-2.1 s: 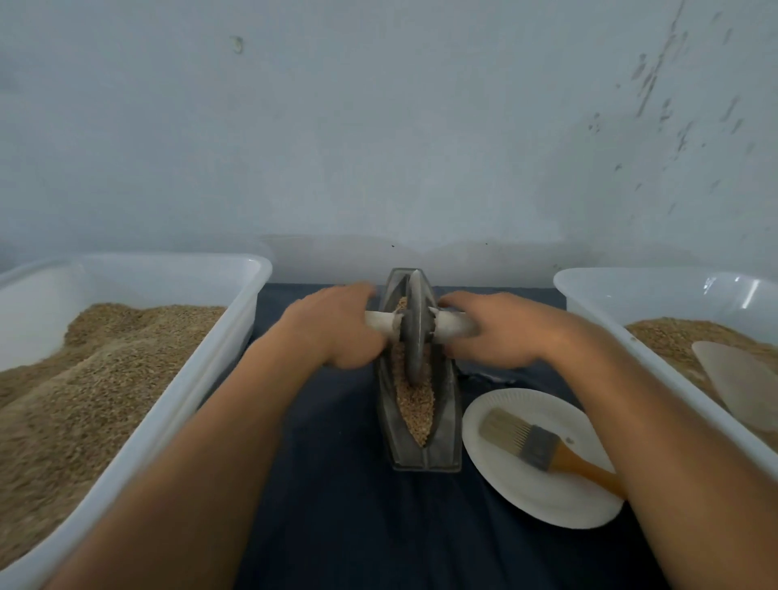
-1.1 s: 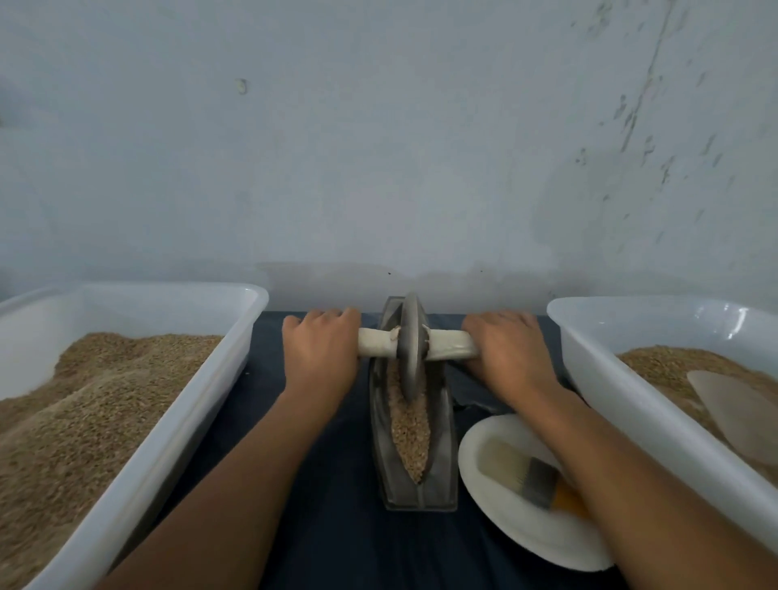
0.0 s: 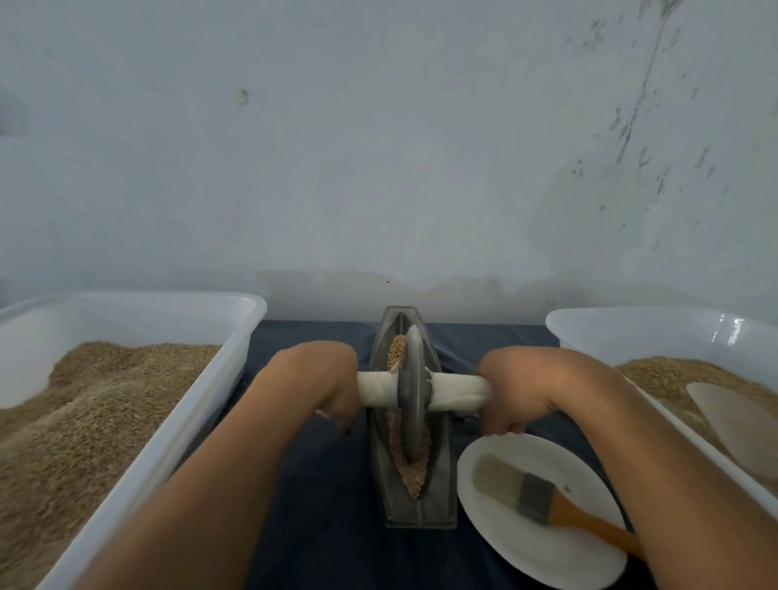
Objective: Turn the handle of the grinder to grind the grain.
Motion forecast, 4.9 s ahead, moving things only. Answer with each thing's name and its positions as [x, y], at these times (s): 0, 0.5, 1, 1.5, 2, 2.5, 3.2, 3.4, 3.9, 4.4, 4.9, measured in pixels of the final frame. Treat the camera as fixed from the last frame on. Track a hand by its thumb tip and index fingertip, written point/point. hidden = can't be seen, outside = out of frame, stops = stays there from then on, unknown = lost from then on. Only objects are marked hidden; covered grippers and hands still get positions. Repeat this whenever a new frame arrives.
metal grinding wheel with white-wrapped handles: [415, 391] [406, 349] [411, 382] [412, 382] [406, 347] [414, 386] [410, 362] [411, 350] [410, 376] [412, 393] [408, 355]
left hand: [347, 426]/[337, 391] [356, 357]/[357, 332] [354, 417]/[341, 382] [352, 407]/[345, 379] [362, 345]/[360, 330] [347, 399]/[345, 375] [348, 369]/[350, 351] [362, 349]/[364, 331] [347, 388]/[347, 367] [343, 417]/[340, 392] [357, 362]/[355, 340]
right hand: [486, 433]/[484, 421] [454, 359]/[461, 334] [468, 413]/[471, 393] [459, 402]/[454, 384] [446, 355]/[449, 336] [468, 418]/[474, 403] [446, 368]/[446, 351] [447, 359]/[452, 344] [459, 407]/[457, 383] [473, 431]/[471, 423] [447, 365]/[446, 348]

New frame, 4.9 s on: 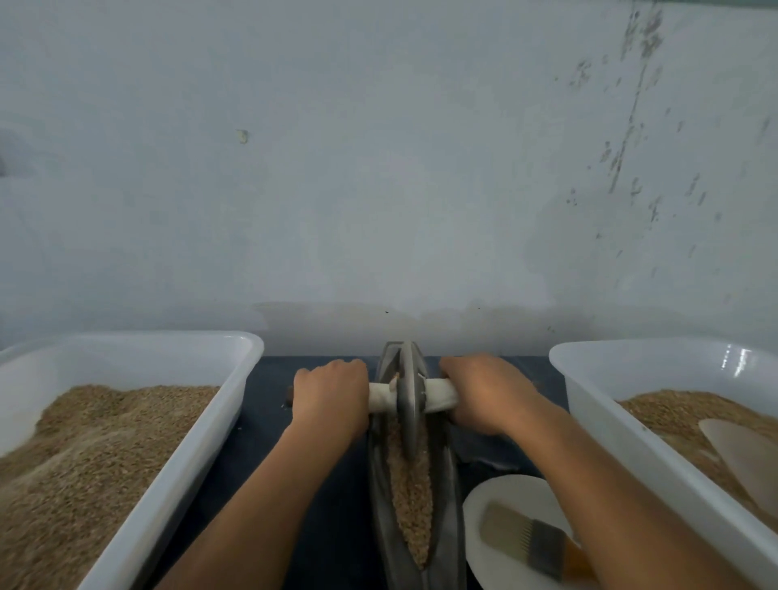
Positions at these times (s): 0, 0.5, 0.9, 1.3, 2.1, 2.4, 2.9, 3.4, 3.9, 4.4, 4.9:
metal grinding wheel with white-wrapped handles: [410, 397] [416, 437] [416, 443] [412, 394] [415, 446] [415, 419] [412, 399] [414, 443] [408, 394] [415, 420] [419, 432]
left hand: [357, 406]/[355, 381] [344, 473]/[341, 432] [349, 479]/[346, 438] [362, 392]/[363, 374] [350, 488]/[346, 456] [356, 427]/[356, 406] [355, 404]/[359, 381] [348, 497]/[345, 456] [351, 402]/[356, 385] [353, 453]/[345, 422] [350, 463]/[350, 433]
right hand: [450, 407]/[448, 389] [482, 475]/[472, 452] [481, 480]/[472, 462] [449, 403]/[449, 383] [485, 491]/[482, 479] [464, 448]/[454, 422] [451, 412]/[453, 400] [482, 504]/[485, 495] [451, 397]/[449, 380] [467, 462]/[478, 447] [479, 480]/[484, 468]

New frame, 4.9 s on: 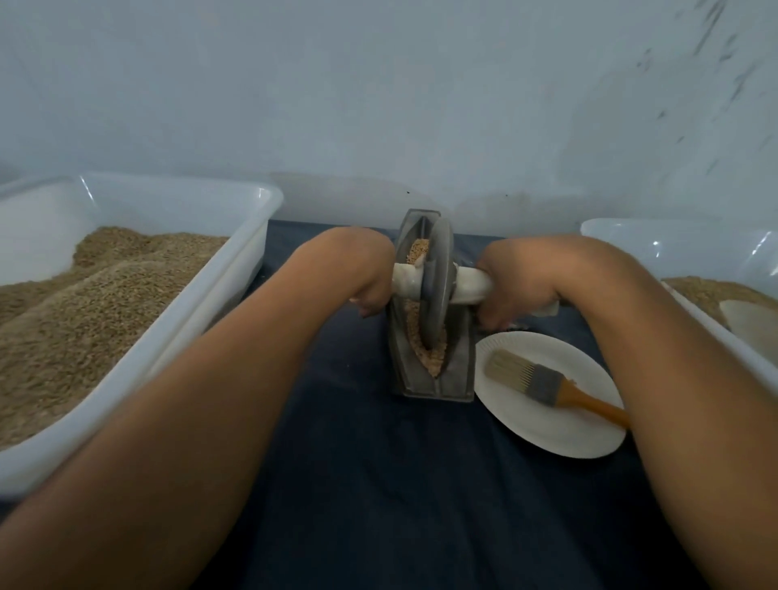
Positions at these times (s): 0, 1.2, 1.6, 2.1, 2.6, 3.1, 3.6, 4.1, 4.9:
metal grinding wheel with white-wrapped handles: [436, 283] [431, 288] [425, 250] [431, 286] [427, 269] [428, 255] [430, 284] [437, 296] [429, 248]
left hand: [367, 307]/[369, 281] [362, 314]/[361, 284] [370, 250]/[373, 238] [368, 320]/[364, 285] [369, 271]/[372, 256] [374, 255]/[379, 235] [369, 303]/[372, 277] [363, 304]/[369, 280] [374, 238]/[381, 223]
right hand: [490, 327]/[495, 319] [489, 330]/[496, 324] [472, 250]/[471, 236] [486, 322]/[496, 307] [472, 294]/[477, 278] [467, 262]/[468, 246] [478, 324]/[483, 299] [478, 332]/[472, 305] [465, 268]/[461, 245]

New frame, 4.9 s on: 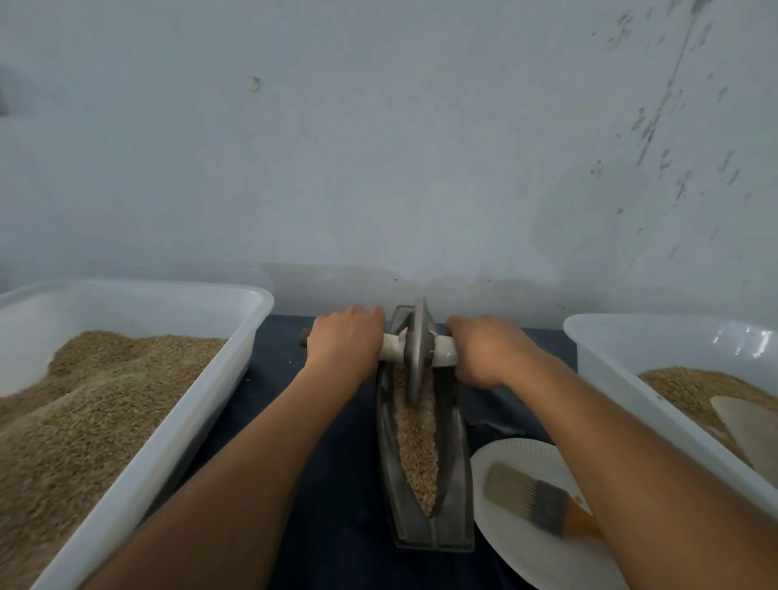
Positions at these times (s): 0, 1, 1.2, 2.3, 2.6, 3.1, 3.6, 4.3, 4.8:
metal grinding wheel with white-wrapped handles: [418, 349] [426, 392] [426, 400] [422, 360] [423, 367] [425, 374] [422, 374] [429, 423] [415, 364]
left hand: [364, 341]/[370, 326] [352, 393]/[364, 365] [351, 402]/[360, 375] [357, 352]/[368, 335] [358, 361]/[371, 341] [361, 369]/[374, 348] [357, 375]/[369, 351] [345, 438]/[355, 411] [354, 363]/[359, 347]
right hand: [455, 368]/[450, 345] [470, 422]/[466, 388] [472, 422]/[468, 390] [460, 375]/[457, 361] [463, 386]/[461, 368] [470, 395]/[463, 380] [462, 398]/[457, 374] [486, 465]/[490, 445] [457, 371]/[456, 343]

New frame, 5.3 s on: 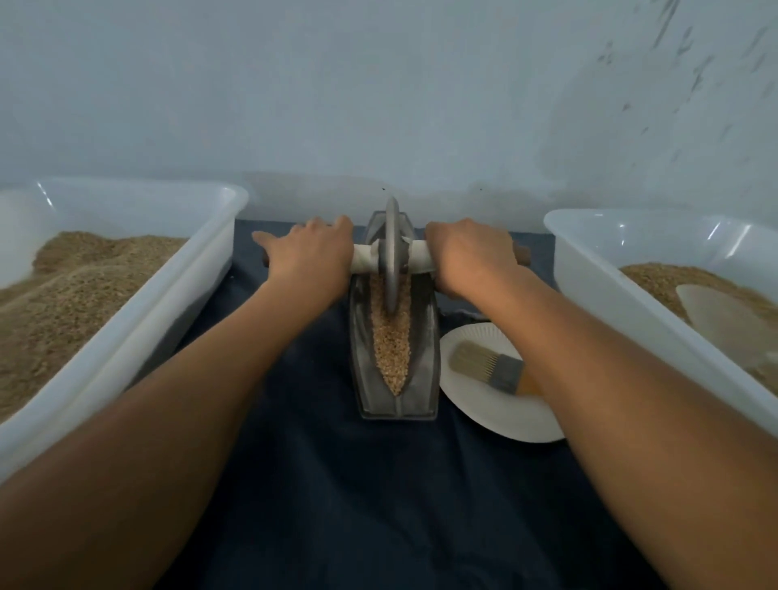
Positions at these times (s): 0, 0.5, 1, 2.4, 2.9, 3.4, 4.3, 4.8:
metal grinding wheel with white-wrapped handles: [393, 257] [394, 285] [396, 260] [401, 267] [403, 247] [403, 277] [399, 251] [403, 271]
left hand: [327, 270]/[333, 246] [316, 297]/[311, 266] [334, 267]/[335, 253] [330, 266]/[332, 256] [336, 247]/[342, 235] [332, 288]/[330, 262] [335, 255]/[337, 243] [331, 273]/[334, 256]
right hand: [447, 267]/[439, 245] [451, 308]/[457, 281] [438, 284]/[433, 260] [440, 292]/[436, 276] [432, 270]/[432, 259] [445, 290]/[450, 270] [441, 290]/[442, 273] [444, 284]/[440, 269]

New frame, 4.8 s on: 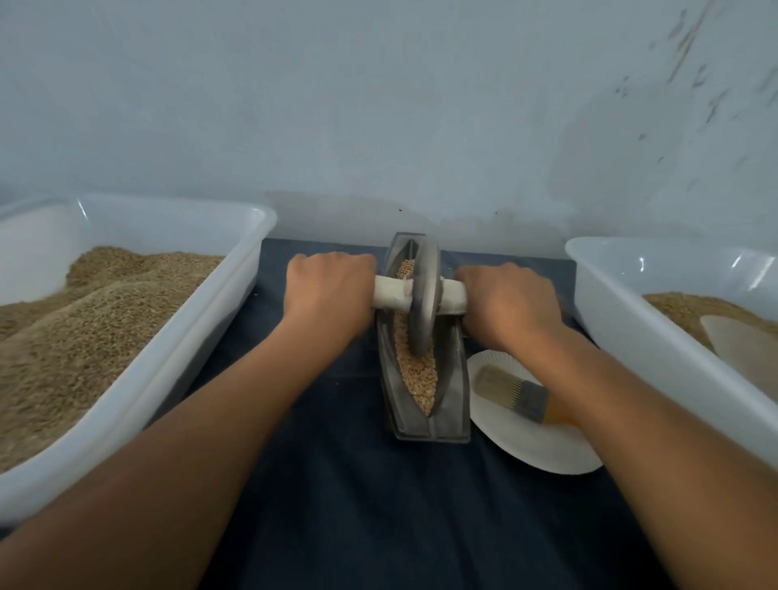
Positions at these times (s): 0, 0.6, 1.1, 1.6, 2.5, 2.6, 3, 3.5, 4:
metal grinding wheel with white-wrapped handles: [424, 296] [426, 311] [421, 278] [420, 277] [425, 302] [423, 306] [425, 296] [417, 269] [426, 287]
left hand: [354, 296]/[358, 280] [356, 321]/[358, 297] [359, 284]/[366, 265] [354, 281]/[361, 271] [356, 309]/[365, 290] [358, 312]/[365, 295] [354, 299]/[366, 283] [358, 275]/[369, 262] [355, 291]/[366, 271]
right hand: [464, 309]/[461, 294] [468, 327]/[468, 302] [457, 311]/[459, 296] [454, 290]/[452, 277] [484, 331]/[486, 308] [479, 332]/[479, 310] [467, 319]/[462, 304] [454, 293]/[451, 277] [463, 302]/[461, 285]

